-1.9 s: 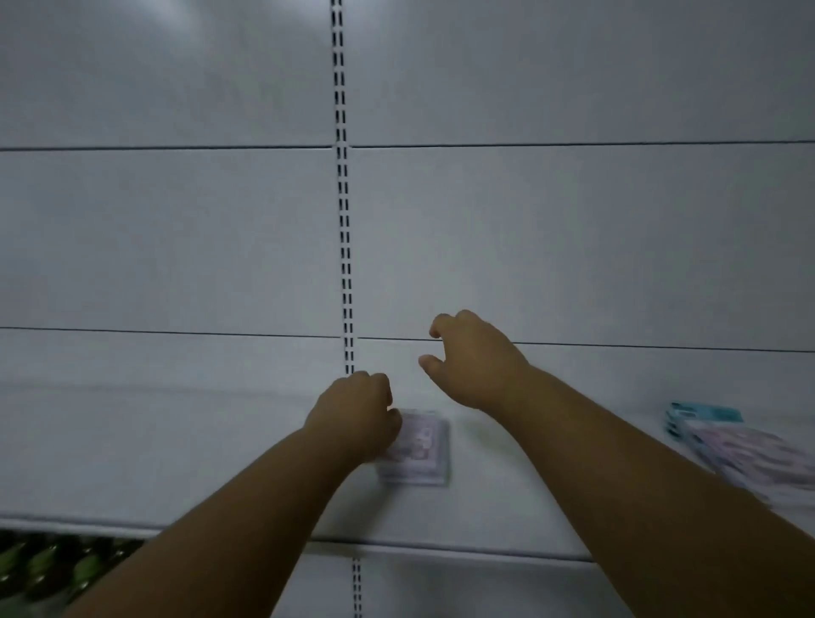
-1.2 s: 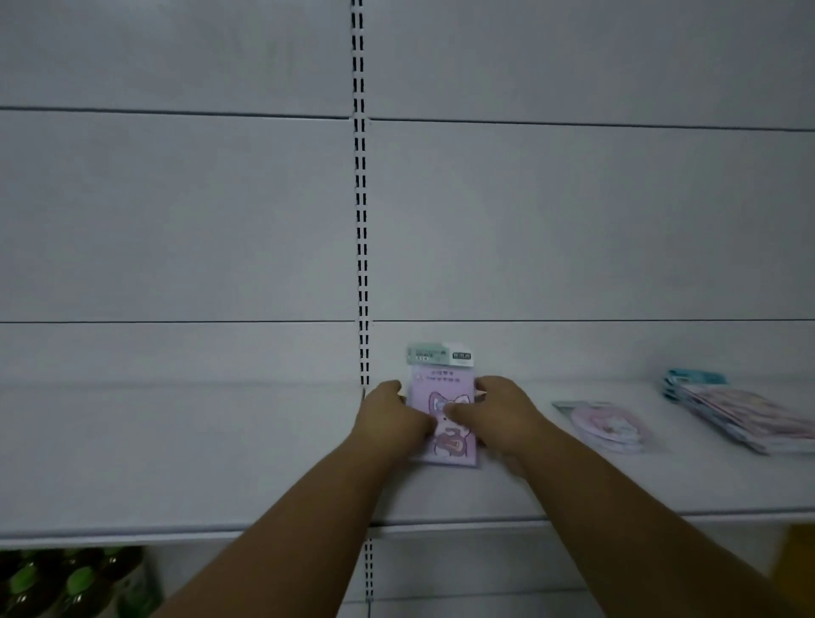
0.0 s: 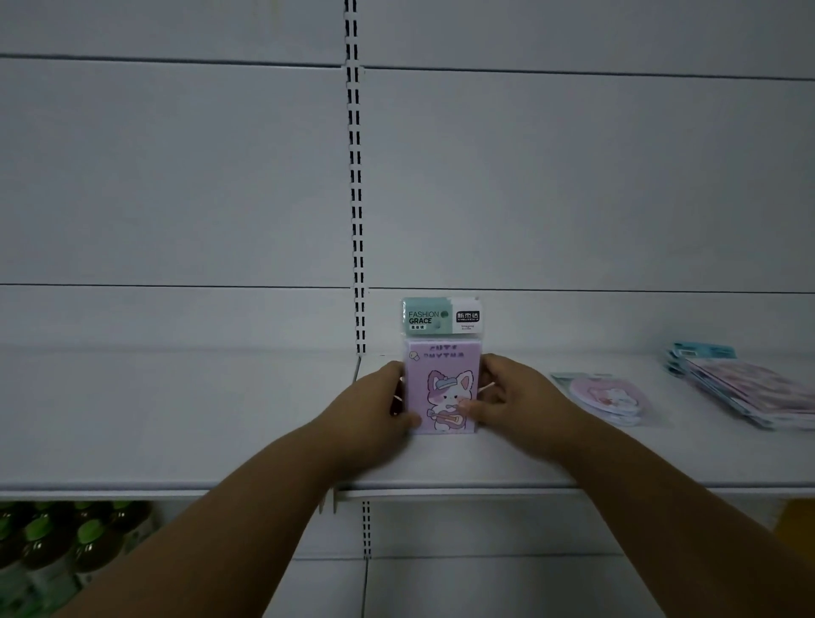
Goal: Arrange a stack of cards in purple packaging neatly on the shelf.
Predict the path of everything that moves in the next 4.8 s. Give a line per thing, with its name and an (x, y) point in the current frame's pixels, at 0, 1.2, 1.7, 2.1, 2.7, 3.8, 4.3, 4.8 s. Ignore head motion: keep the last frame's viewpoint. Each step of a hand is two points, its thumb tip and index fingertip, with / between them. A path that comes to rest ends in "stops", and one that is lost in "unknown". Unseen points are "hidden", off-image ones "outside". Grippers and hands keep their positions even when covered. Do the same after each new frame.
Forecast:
stack of purple cartoon card packs: (443, 375) (440, 399) stops
left hand: (422, 416)/(424, 380) (424, 426)/(397, 431) (418, 424)/(400, 431) (407, 416)/(396, 424) (406, 415)/(399, 426) (409, 412)/(399, 422) (412, 363)/(396, 399) (407, 342)/(405, 373)
right hand: (454, 405)/(455, 372) (469, 427)/(496, 435) (471, 434)/(489, 441) (479, 426)/(488, 433) (481, 430)/(487, 434) (481, 422)/(485, 428) (468, 364)/(486, 399) (487, 336)/(482, 372)

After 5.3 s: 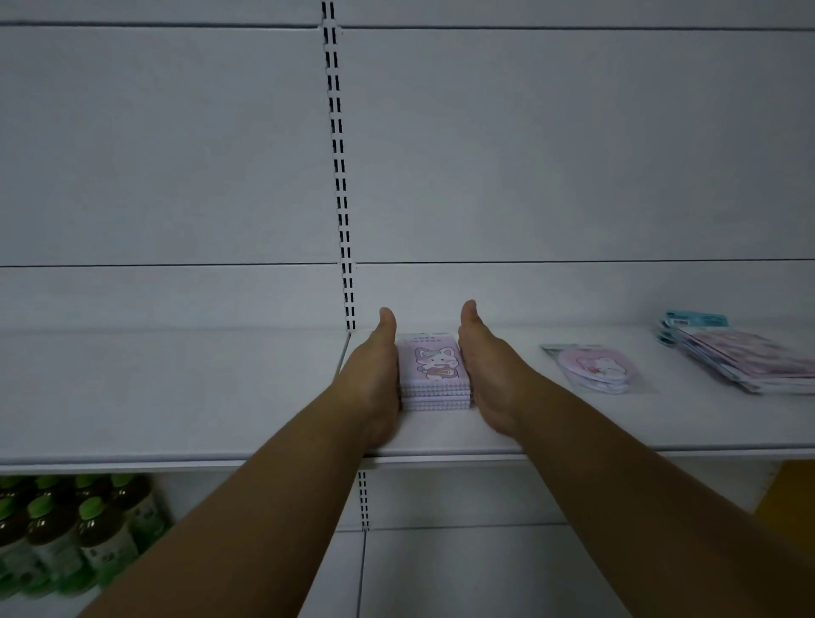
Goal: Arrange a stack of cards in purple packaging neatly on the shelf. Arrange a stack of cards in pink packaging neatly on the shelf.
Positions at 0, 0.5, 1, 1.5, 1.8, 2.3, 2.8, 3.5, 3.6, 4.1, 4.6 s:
left hand: (387, 310)/(422, 345) (404, 385)/(389, 387) (403, 391)/(384, 403) (408, 398)/(390, 407) (406, 396)/(388, 406) (379, 389)/(380, 402) (394, 346)/(396, 366) (445, 316)/(444, 326) (501, 327)/(498, 333) (584, 370)/(576, 378) (573, 381)/(554, 388)
right hand: (463, 301)/(427, 343) (464, 396)/(478, 396) (464, 404)/(474, 406) (462, 405)/(477, 406) (462, 401)/(477, 404) (483, 392)/(483, 400) (460, 340)/(465, 367) (513, 310)/(514, 321) (543, 297)/(544, 301) (620, 360)/(637, 367) (619, 383)/(634, 387)

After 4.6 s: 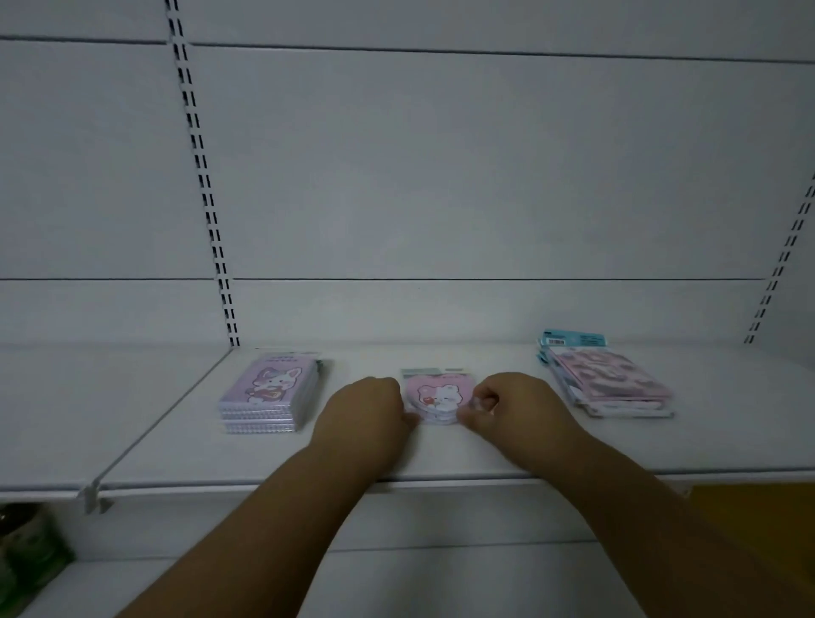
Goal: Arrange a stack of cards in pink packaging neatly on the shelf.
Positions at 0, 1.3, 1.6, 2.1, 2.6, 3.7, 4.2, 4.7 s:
stack of pink heart-shaped card packs: (439, 396) (417, 410) (436, 406) stops
stack of pink card packs with teal headers: (607, 376) (607, 376) (607, 376) (594, 378) (594, 355) (592, 368) (585, 363) (566, 392)
left hand: (415, 403)/(393, 410) (383, 417)/(380, 417) (423, 412)/(417, 402) (578, 365)/(557, 362) (593, 374)/(579, 336) (585, 394)/(583, 372) (577, 385)/(573, 377) (545, 392)/(527, 381)
right hand: (457, 406)/(475, 410) (452, 425)/(455, 418) (499, 398)/(504, 380) (615, 355)/(632, 371) (621, 347)/(615, 339) (612, 387)/(610, 349) (618, 386)/(613, 374) (590, 382)/(619, 407)

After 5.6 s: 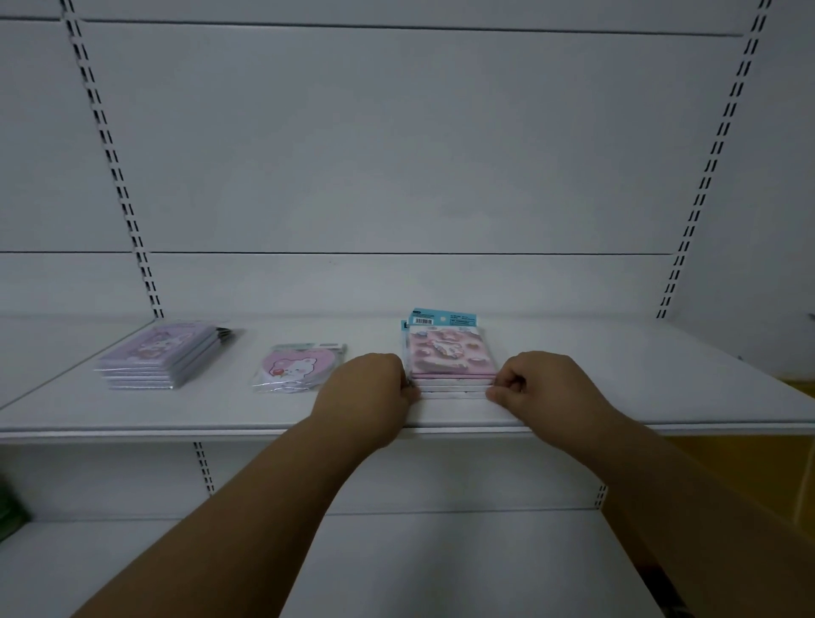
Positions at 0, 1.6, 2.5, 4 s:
left hand: (415, 379)/(401, 386) (411, 336)/(403, 343) (408, 338)/(392, 352) (407, 359)/(396, 365)
right hand: (485, 389)/(494, 395) (476, 326)/(482, 349) (484, 322)/(500, 355) (486, 365)/(500, 371)

